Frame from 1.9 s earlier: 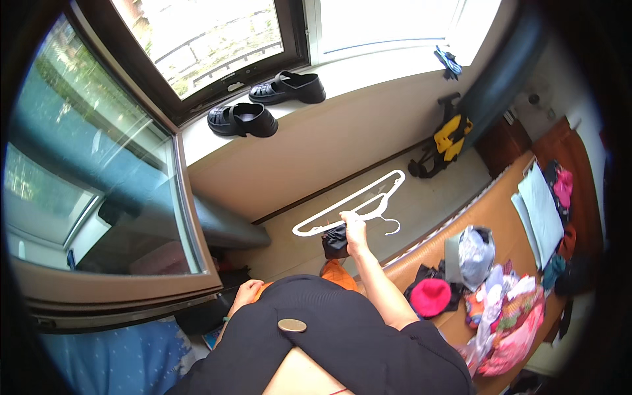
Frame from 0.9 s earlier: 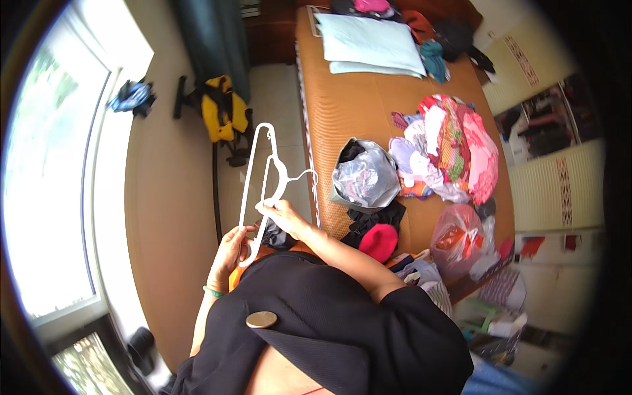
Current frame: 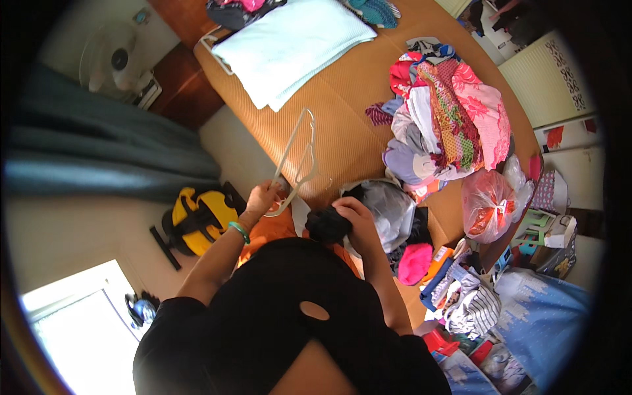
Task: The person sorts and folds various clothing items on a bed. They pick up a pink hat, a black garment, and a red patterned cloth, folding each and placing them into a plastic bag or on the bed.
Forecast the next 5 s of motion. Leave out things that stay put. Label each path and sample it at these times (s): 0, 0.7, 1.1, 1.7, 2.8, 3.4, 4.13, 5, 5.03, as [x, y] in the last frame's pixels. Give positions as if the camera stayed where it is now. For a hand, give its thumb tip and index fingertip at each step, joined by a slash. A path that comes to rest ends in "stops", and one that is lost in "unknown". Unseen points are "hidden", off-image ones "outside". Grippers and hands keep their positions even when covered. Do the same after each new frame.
white plastic hanger: [296, 163] [311, 68] outside hidden hidden hidden hidden hidden hidden
black sleeve cover: [327, 225] [321, 158] [322, 136] [337, 129] [327, 150] [331, 115] [347, 123] [363, 124] [364, 123]
black sleeve cover: [353, 194] [353, 194] [353, 194] [353, 194] [353, 194] [351, 199] [388, 210] [391, 147] [394, 148]
left hand: [278, 185]/[278, 189] [292, 82]/[294, 89] outside [346, 128]/[354, 130] [354, 92]/[353, 96] [336, 91]/[335, 96] [366, 125]/[370, 131] [398, 124]/[399, 139] [400, 122]/[402, 137]
right hand: [340, 208]/[335, 204] [348, 158]/[347, 152] [345, 134]/[348, 129] [360, 124]/[369, 121] [326, 214]/[328, 213] [351, 205]/[352, 205] [409, 235]/[411, 221] [388, 145]/[404, 146] [393, 151]/[407, 151]

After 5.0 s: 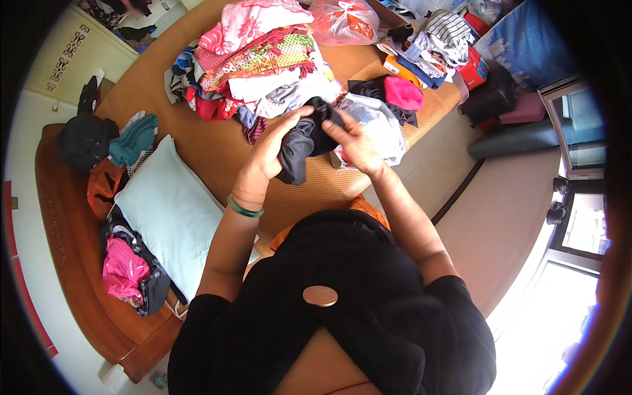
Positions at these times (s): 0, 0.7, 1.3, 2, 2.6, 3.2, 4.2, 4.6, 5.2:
black sleeve cover: [294, 154] [314, 123] [317, 84] [303, 186] [317, 166] [327, 181] [344, 166] [347, 159] [351, 156]
black sleeve cover: [320, 123] [328, 103] hidden hidden hidden hidden hidden hidden hidden
left hand: [293, 116]/[306, 114] [290, 63]/[304, 52] [267, 70]/[301, 66] [303, 152]/[310, 154] [291, 150]/[314, 151] [305, 170]/[321, 164] [316, 203]/[318, 208] [328, 196]/[329, 200] [348, 171]/[347, 166]
right hand: [326, 125]/[322, 109] [325, 99]/[320, 73] outside/[316, 2] [311, 183]/[303, 149] [327, 157]/[319, 154] [335, 182]/[340, 156] [354, 167]/[346, 157] [359, 165]/[353, 153] [350, 172]/[348, 174]

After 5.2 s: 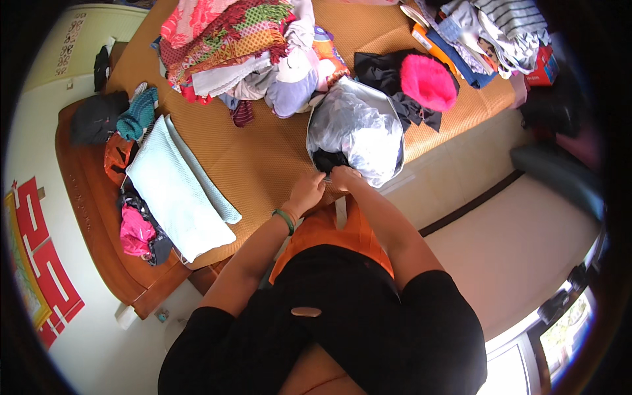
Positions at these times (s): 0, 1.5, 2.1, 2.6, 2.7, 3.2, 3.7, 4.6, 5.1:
red patterned fringed cloth: [196, 17] [196, 17] [193, 3] [130, 16] [98, 96] [239, 173] [250, 166] [242, 178] [242, 188]
gray bag with plastic lining: [355, 131] [355, 131] [355, 131] [355, 131] [355, 131] [355, 131] [357, 130] [377, 110] [377, 110]
left hand: [322, 183]/[325, 174] [244, 220]/[250, 221] [248, 246]/[254, 245] [231, 210]/[243, 208] [213, 194]/[229, 187] [220, 189]/[240, 182] [239, 187]/[228, 174] [275, 225]/[276, 216] [229, 220]/[236, 218]
right hand: [334, 175]/[335, 175] [229, 91]/[230, 82] [201, 27]/[196, 17] [144, 8]/outside [145, 82]/[122, 77] [259, 221]/[253, 205] [355, 168]/[348, 169] [259, 190]/[269, 177] [294, 225]/[288, 205]

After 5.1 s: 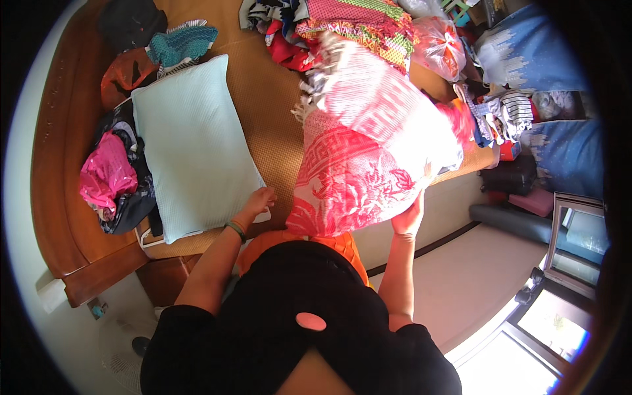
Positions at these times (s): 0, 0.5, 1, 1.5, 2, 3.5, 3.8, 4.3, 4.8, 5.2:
red patterned fringed cloth: [365, 148] [344, 159] [347, 159] [356, 153] [471, 272] [436, 283] [435, 279] [453, 271] [447, 286] [474, 278]
left hand: [274, 192]/[277, 194] [287, 170]/[283, 169] [289, 154]/[290, 159] [356, 212]/[356, 209] [340, 167]/[340, 161] [512, 264]/[512, 269] [507, 271]/[503, 276] [518, 242]/[515, 248] [477, 293]/[485, 277] [508, 263]/[513, 264]
right hand: [418, 187]/[406, 174] [358, 199]/[356, 198] [345, 206]/[340, 209] [360, 188]/[360, 186] [535, 307]/[548, 301] [478, 300]/[490, 294] [482, 275]/[481, 270] [497, 283]/[492, 271] [511, 279]/[511, 267] [511, 288]/[513, 276]

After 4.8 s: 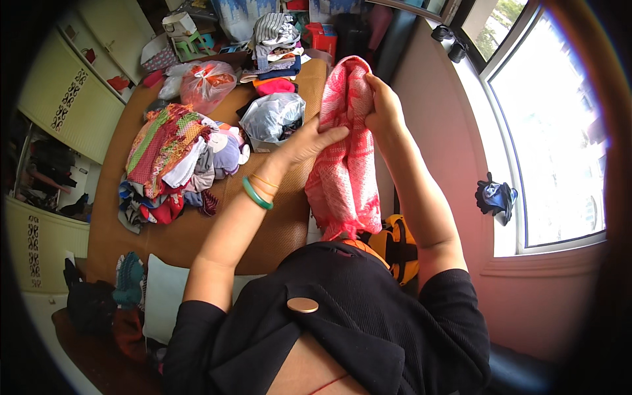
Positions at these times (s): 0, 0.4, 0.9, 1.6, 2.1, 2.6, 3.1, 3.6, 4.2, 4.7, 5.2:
red patterned fringed cloth: [346, 153] [335, 124] [326, 127] [347, 119] [321, 143] [291, 128] [361, 72] [358, 59] [310, 96] [256, 190] [195, 210]
left hand: [346, 123]/[347, 109] [322, 85]/[329, 78] [314, 77]/[324, 76] [199, 125]/[200, 110] [51, 92]/[56, 82] [46, 178]/[44, 164] unknown
right hand: [368, 74]/[357, 75] [355, 79]/[350, 76] [338, 127]/[327, 124] [501, 29]/[495, 26] unknown

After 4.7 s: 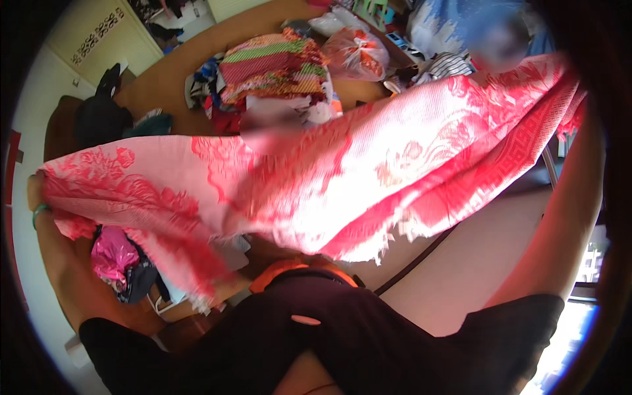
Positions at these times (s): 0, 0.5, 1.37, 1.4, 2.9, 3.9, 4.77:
red patterned fringed cloth: [311, 178] [241, 181] [256, 191] [257, 191] [250, 209] [248, 255] [211, 282]
left hand: [40, 169]/[41, 179] [162, 189]/[173, 184] [245, 188]/[244, 179] [245, 192]/[243, 184] [245, 205]/[238, 191] [151, 290]/[166, 304] unknown

